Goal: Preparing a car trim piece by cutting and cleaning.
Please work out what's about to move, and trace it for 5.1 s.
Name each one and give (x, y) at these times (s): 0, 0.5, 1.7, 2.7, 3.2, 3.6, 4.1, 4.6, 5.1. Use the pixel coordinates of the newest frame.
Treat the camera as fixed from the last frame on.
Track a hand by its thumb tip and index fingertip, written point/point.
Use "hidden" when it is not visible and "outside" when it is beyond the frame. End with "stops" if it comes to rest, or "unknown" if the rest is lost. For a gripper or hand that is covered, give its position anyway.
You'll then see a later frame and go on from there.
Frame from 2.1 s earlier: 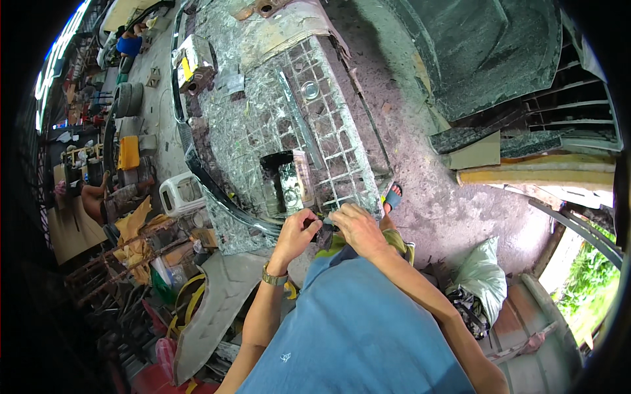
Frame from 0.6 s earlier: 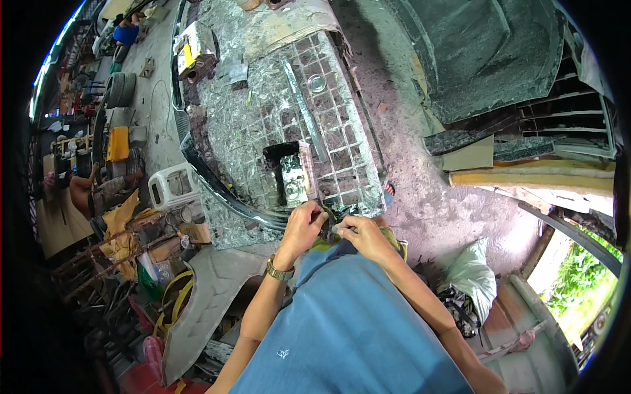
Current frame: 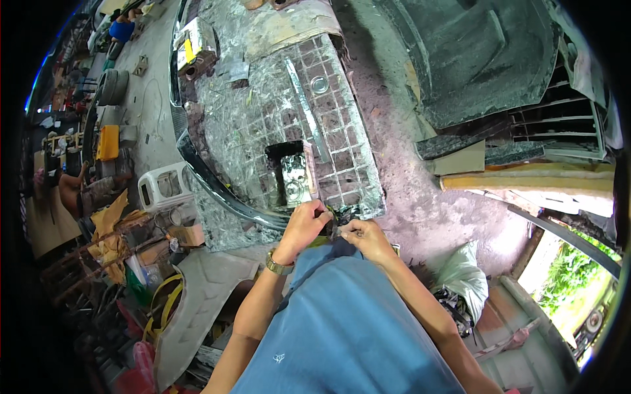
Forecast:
small metal cutter blade: (342, 230) (334, 241) (342, 233) (345, 224) (389, 260) (361, 276) (368, 262) (374, 248) (381, 233)
left hand: (329, 213)/(323, 213) (329, 212)/(323, 213) (323, 218)/(321, 220) (324, 209)/(323, 214) (325, 244)/(324, 243) (357, 276)/(357, 274) (372, 286)/(365, 283) (310, 218)/(306, 217) (320, 215)/(312, 198)
right hand: (341, 233)/(340, 231) (336, 244)/(333, 243) (344, 229)/(343, 227) (346, 228)/(347, 226) (377, 261)/(378, 251) (363, 280)/(365, 278) (442, 333)/(444, 332) (462, 303)/(461, 299) (380, 234)/(379, 233)

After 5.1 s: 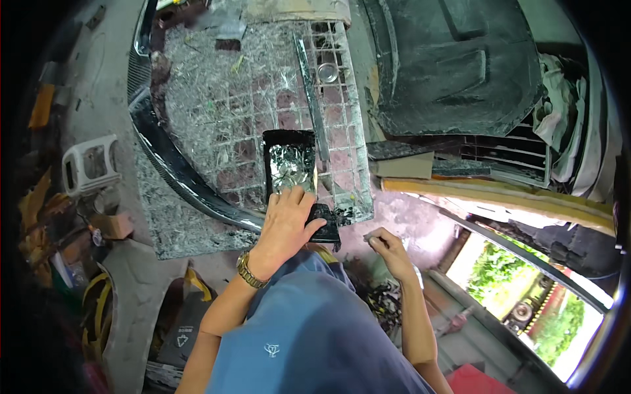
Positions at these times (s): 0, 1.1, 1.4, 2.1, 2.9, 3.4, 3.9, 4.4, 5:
small metal cutter blade: (370, 237) (342, 227) (340, 225) (342, 221) (357, 223) (361, 219) (360, 217) (355, 230) (351, 225)
left hand: (319, 219)/(312, 200) (310, 207)/(299, 201) (309, 206)/(299, 201) (313, 210)/(306, 201) (322, 222)/(312, 203) (323, 222)/(314, 201) (320, 215)/(325, 193) (335, 220)/(339, 214) (333, 218)/(339, 211)
right hand: (370, 238)/(366, 237) (353, 235)/(349, 224) (344, 235)/(339, 222) (340, 230)/(339, 225) (353, 233)/(351, 226) (351, 235)/(350, 226) (362, 233)/(356, 224) (365, 235)/(362, 226) (357, 236)/(352, 227)

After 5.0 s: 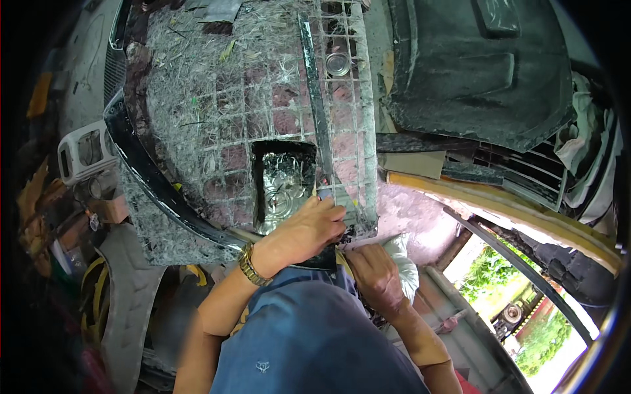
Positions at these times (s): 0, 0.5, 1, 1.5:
small metal cutter blade: (350, 248) (346, 251) (344, 252) (363, 244)

